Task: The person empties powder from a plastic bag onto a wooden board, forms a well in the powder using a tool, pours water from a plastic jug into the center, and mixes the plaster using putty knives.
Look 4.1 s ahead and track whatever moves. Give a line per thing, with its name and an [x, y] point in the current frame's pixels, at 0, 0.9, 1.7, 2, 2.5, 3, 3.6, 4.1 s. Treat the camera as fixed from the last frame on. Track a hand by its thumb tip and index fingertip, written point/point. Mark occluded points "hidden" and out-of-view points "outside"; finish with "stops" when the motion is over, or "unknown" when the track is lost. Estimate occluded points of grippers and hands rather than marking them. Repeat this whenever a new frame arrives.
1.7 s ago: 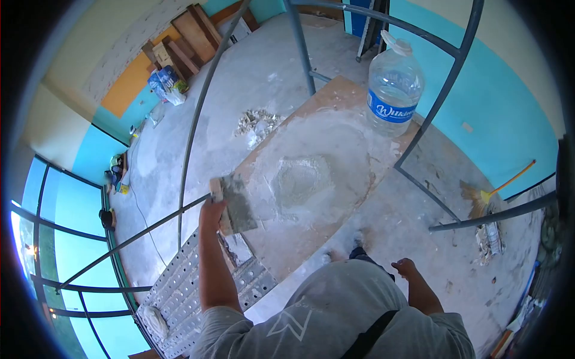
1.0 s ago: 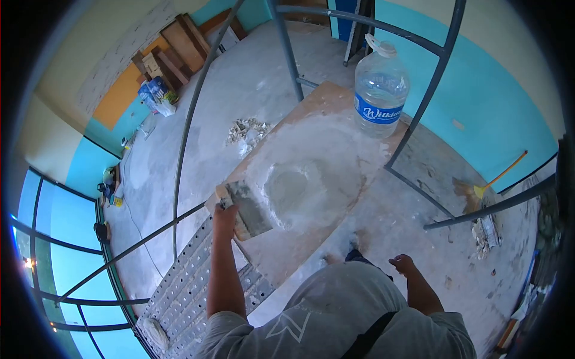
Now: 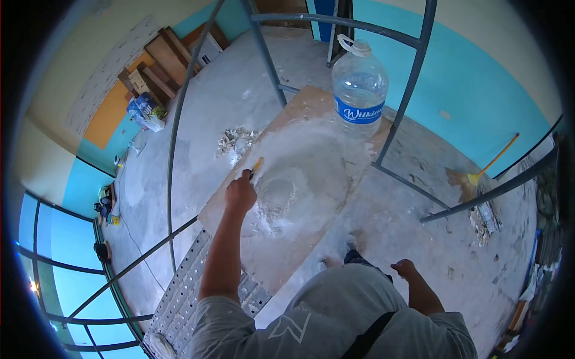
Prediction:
wide putty knife with wooden handle: [252, 174] [257, 194] [256, 205] [254, 172] [270, 171] [262, 233] [260, 227] [231, 222]
left hand: [249, 186]/[247, 176] [254, 206]/[252, 199] [257, 205]/[248, 191] [250, 182]/[251, 172] [270, 174]/[279, 167] [261, 243]/[268, 238] [261, 231]/[270, 225] [223, 235]/[226, 220]
right hand: [389, 270]/[396, 270] [386, 258]/[393, 257] [389, 264]/[387, 265] [389, 264]/[390, 267] [389, 267]/[394, 270] [389, 269]/[392, 276] [382, 266]/[387, 268] [389, 272]/[385, 270]

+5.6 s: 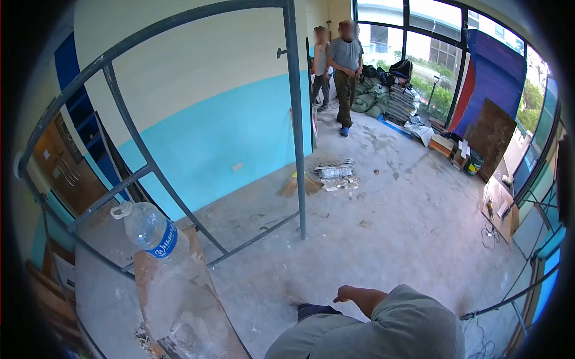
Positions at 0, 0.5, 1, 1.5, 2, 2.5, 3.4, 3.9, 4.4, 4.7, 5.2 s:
wide putty knife with wooden handle: [169, 348] [169, 346] [168, 348] [169, 349] [171, 355] outside [152, 349] [160, 344] [167, 340] [171, 337] [168, 328]
left hand: [171, 358]/[163, 358] [173, 354]/[164, 356] [176, 357]/[166, 356] [177, 358]/[167, 358] outside outside [160, 354]/[152, 351] unknown
right hand: [331, 302]/[342, 298] [323, 299]/[335, 296] [326, 298]/[337, 296] [325, 297]/[334, 292] [324, 297]/[334, 292] [325, 297]/[333, 294] [309, 278]/[314, 272] unknown

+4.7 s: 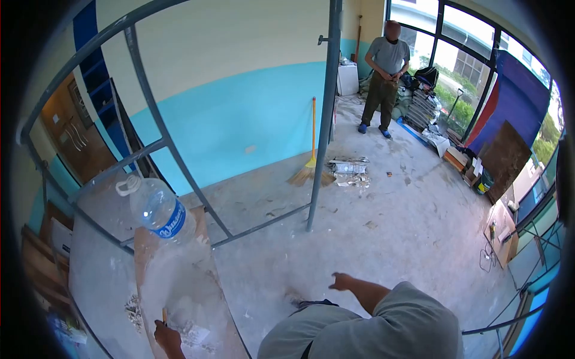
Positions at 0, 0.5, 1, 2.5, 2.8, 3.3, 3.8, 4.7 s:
wide putty knife with wooden handle: [166, 321] [165, 313] [172, 310] [188, 338] [217, 338] [183, 352] [183, 349] [174, 358]
left hand: [165, 331]/[160, 325] [162, 321]/[159, 314] [167, 316]/[166, 310] [194, 345]/[192, 337] [222, 340]/[218, 331] [179, 354]/[175, 356] [174, 350]/[174, 351] outside
right hand: [328, 288]/[332, 275] [326, 305]/[333, 297] [325, 300]/[333, 292] [329, 295]/[336, 287] [312, 287]/[317, 279] [306, 282]/[309, 274] [305, 283]/[309, 275] [307, 294]/[312, 287]

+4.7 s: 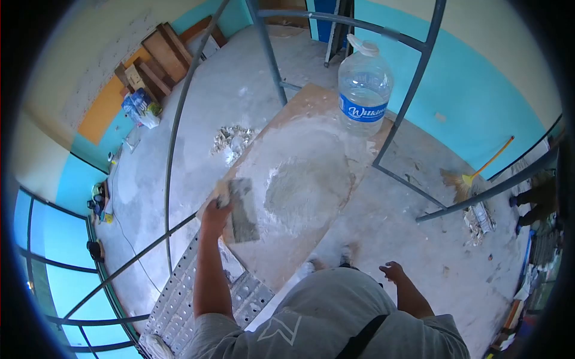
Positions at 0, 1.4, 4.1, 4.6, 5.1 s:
wide putty knife with wooden handle: [237, 211] [275, 197] hidden hidden [262, 184]
clear plastic water jug with blue label: [365, 91] [365, 91] hidden hidden [359, 127]
left hand: [232, 207]/[227, 203] [275, 208]/[276, 194] unknown
right hand: [379, 268]/[386, 266] [382, 282]/[388, 283] unknown

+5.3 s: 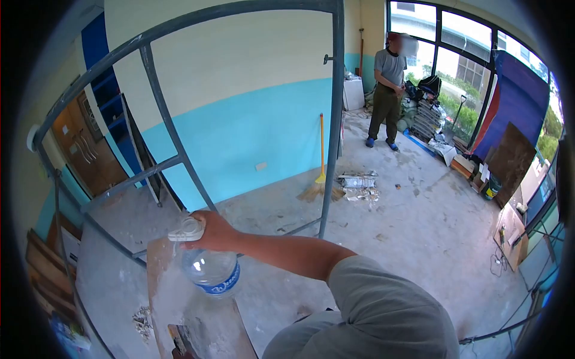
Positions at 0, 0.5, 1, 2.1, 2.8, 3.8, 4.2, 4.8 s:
clear plastic water jug with blue label: [209, 264] [249, 292] [261, 308] [257, 306] [256, 305] [253, 305] [226, 284] [184, 237]
left hand: [185, 350]/[178, 348] outside/[173, 358] [259, 340]/[229, 327] [239, 336]/[244, 325] [238, 333]/[247, 322] [236, 334]/[246, 323] [223, 320]/[200, 312] [185, 346]/[177, 346]
right hand: [186, 249]/[189, 228] [219, 303]/[205, 285] [221, 326]/[210, 316] [209, 335]/[215, 322] [210, 335]/[218, 321] [209, 335]/[214, 321] [186, 302]/[173, 291] [149, 229]/[160, 215]

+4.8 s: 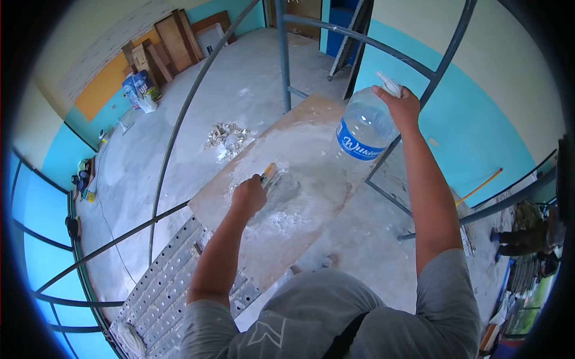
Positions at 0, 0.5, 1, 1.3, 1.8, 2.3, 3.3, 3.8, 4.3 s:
wide putty knife with wooden handle: [264, 183] [226, 216] [251, 211] [246, 208] [253, 231] [238, 208] [254, 190] [268, 205] [270, 240]
left hand: [265, 192]/[257, 184] [220, 210]/[213, 209] [243, 204]/[236, 206] [239, 200]/[236, 202] [246, 225]/[241, 225] [232, 200]/[226, 198] [259, 186]/[247, 179] [266, 196]/[256, 196] [264, 234]/[258, 232]
right hand: [375, 89]/[390, 92] [371, 91]/[394, 78] [324, 160]/[322, 159] [329, 159]/[328, 159] [396, 224]/[396, 221] [365, 196]/[362, 184] [386, 246]/[386, 246] [387, 268]/[388, 270] [384, 258]/[383, 256]

